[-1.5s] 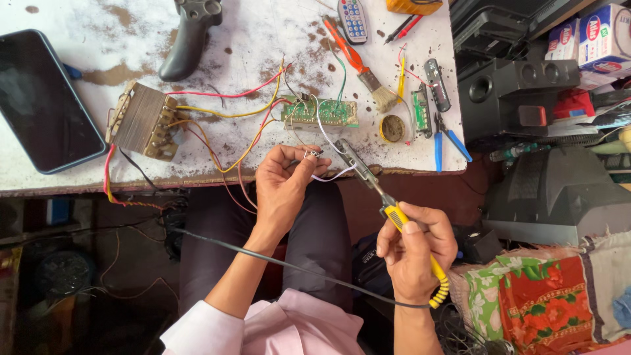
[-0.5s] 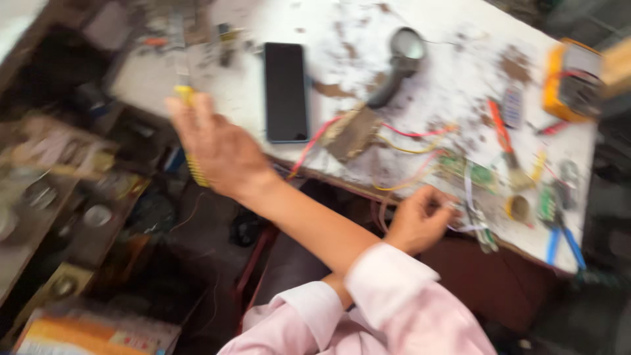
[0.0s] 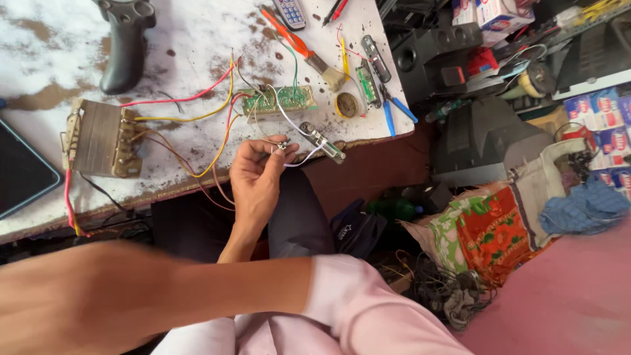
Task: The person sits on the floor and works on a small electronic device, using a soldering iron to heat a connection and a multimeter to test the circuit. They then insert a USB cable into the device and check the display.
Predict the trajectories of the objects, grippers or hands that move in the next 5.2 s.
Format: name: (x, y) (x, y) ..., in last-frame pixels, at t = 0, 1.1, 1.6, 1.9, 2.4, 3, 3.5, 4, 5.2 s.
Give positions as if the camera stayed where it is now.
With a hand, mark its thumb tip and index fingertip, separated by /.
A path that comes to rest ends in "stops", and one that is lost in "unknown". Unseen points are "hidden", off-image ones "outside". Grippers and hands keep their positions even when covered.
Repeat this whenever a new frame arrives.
small metal potentiometer: (282, 146) (302, 146) (297, 149) (292, 152) (293, 151) (302, 151) (302, 155) (304, 153) (296, 152)
black MP3 player module: (322, 142) (312, 148) (311, 154) (312, 153) (320, 145) (322, 136) stops
white ribbon cable: (304, 160) (298, 161) (294, 166) (294, 165) (299, 163) (287, 170) (290, 169) hidden (290, 167)
left hand: (283, 145)/(278, 145) (268, 159)/(267, 157) (269, 165)/(265, 164) (266, 164)/(265, 163) (268, 163)/(266, 160) (272, 159)/(270, 157) stops
right hand: (51, 320)/(17, 294) (332, 165)/(342, 161) (330, 171)/(341, 165) (330, 170)/(341, 164) (340, 159)/(347, 152) (294, 159)/(296, 154) (296, 161)/(299, 163) (298, 167)/(299, 160) (297, 152)/(293, 145)

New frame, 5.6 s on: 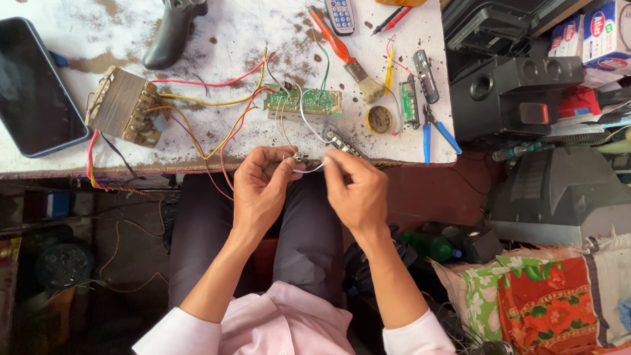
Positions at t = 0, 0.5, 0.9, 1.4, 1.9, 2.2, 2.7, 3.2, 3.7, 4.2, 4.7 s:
small metal potentiometer: (299, 157) (286, 154) stops
black MP3 player module: (344, 145) (348, 146) (346, 145) (336, 145) (334, 145) (336, 146) (350, 147) (350, 144) (357, 142) (379, 153) (315, 211)
thin white connector wire: (303, 114) (303, 114) (303, 114) (303, 114) (303, 114) (303, 114) (303, 114) (311, 111) (311, 111) (312, 124) (312, 124)
white ribbon cable: (311, 171) (321, 168) (295, 167) hidden hidden hidden (324, 161) (319, 154) (313, 146) (307, 137) (307, 137)
left hand: (289, 161)/(289, 157) (287, 176)/(278, 157) (345, 163)/(339, 154) (337, 155)/(330, 156) (336, 154)/(329, 156) (340, 158)/(332, 160) (337, 160)/(327, 142) (344, 148)/(333, 143) (333, 143)/(324, 149) (342, 171)/(344, 136) (319, 212)/(312, 177)
right hand: (330, 159)/(332, 149) (373, 164)/(378, 153) (355, 159)/(360, 144) (348, 158)/(354, 149) (342, 162)/(352, 151) (344, 162)/(354, 151) (364, 157)/(368, 150) (363, 157)/(368, 149) (366, 153)/(371, 147) (392, 169)/(393, 161) (333, 224)/(332, 215)

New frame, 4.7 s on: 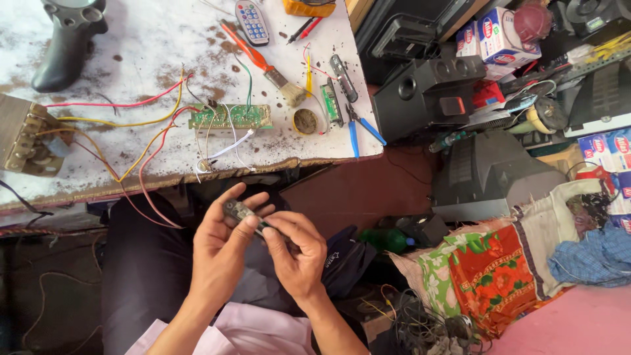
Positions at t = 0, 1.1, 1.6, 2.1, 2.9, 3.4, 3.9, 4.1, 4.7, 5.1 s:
black MP3 player module: (251, 219) (154, 250) hidden hidden hidden hidden hidden hidden hidden hidden
black MP3 module with green board: (330, 103) (330, 103) (330, 103) (330, 103) (321, 171) (276, 217) (266, 217) (263, 217) (261, 216) (241, 223)
left hand: (254, 219)/(243, 185) (140, 266)/(129, 241) outside (74, 272)/(66, 273) (290, 248)/(283, 202) (265, 227)/(264, 199) (259, 228)/(257, 203) (258, 228)/(255, 202) (253, 226)/(249, 193) (239, 226)/(238, 205)
right hand: (270, 228)/(268, 219) (188, 250)/(191, 229) (210, 245)/(208, 243) (354, 137)/(362, 128) (339, 181)/(350, 174) (297, 223)/(305, 214) (288, 223)/(297, 216) (288, 222)/(299, 209) (285, 226)/(294, 211) (283, 189)/(284, 181)

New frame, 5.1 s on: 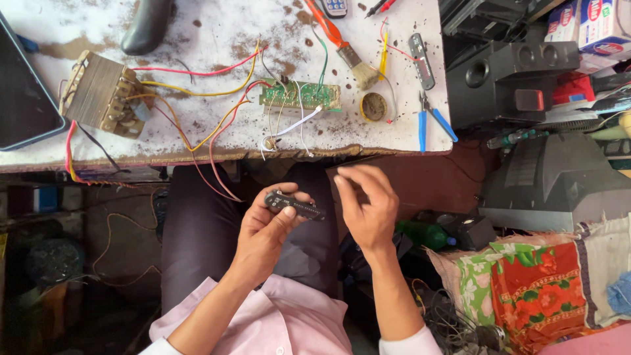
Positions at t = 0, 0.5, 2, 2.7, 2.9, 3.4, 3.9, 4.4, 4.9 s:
black MP3 module with green board: (294, 206) (303, 182) (323, 163) (318, 162) (320, 164) (322, 162) (321, 163) (312, 153) (311, 152)
thin white connector wire: (302, 116) (313, 109) (314, 112) (312, 113) stops
left hand: (291, 209)/(292, 187) (301, 187)/(296, 156) (322, 159)/(324, 142) (321, 158)/(325, 147) (323, 154)/(327, 146) (314, 160)/(325, 144) (314, 158)/(324, 147) (319, 151)/(320, 136) (319, 149)/(321, 137)
right hand: (341, 179)/(344, 171) (325, 138)/(326, 134) (323, 139)/(322, 135) (319, 141)/(319, 136) (322, 141)/(319, 133) (333, 136)/(323, 133) (325, 145)/(322, 133) (318, 139)/(322, 137) (321, 137)/(322, 137)

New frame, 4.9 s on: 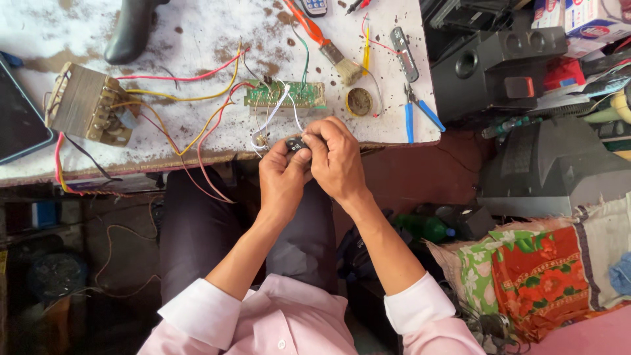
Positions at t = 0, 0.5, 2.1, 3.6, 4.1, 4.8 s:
black MP3 module with green board: (301, 149) (309, 160) hidden hidden hidden hidden
black MP3 player module: (404, 54) (404, 54) (315, 182) (293, 183) (314, 164) (317, 159)
left hand: (308, 146)/(310, 133) (306, 158)/(307, 144) (82, 268)/(110, 277) (289, 186)/(290, 170) (309, 162)/(311, 151) (317, 158)/(318, 146)
right hand: (309, 134)/(310, 133) (322, 136)/(317, 125) (341, 193)/(344, 189) (307, 142)/(308, 143) (318, 137)/(315, 135) (318, 138)/(317, 134)

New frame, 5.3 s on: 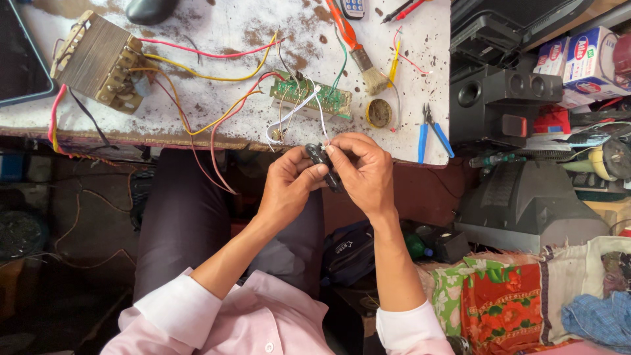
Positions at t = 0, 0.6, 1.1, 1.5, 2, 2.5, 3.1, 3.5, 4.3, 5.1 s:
black MP3 player module: (323, 168) (323, 168) (325, 166) (327, 167) (332, 166) (347, 158) (355, 152) (349, 157) (336, 162) (334, 157)
thin white connector wire: (321, 113) (318, 116) (318, 110) (318, 110) (323, 110) (337, 103) (341, 101) (340, 102) (343, 102) (340, 111)
left hand: (326, 163)/(329, 151) (326, 162)/(332, 151) (323, 163)/(332, 151) (324, 165)/(333, 152) (327, 164)/(335, 147) (354, 166)/(337, 142) (370, 163)/(343, 142) (356, 164)/(345, 154) (334, 160)/(341, 147) (334, 154)/(339, 141)
right hand: (332, 149)/(332, 144) (329, 149)/(329, 146) (355, 147)/(346, 141) (354, 148)/(348, 141) (334, 143)/(332, 135) (351, 135)/(346, 134) (358, 134)/(350, 134) (350, 133)/(348, 133) (358, 128)/(355, 130) (351, 147)/(352, 140)

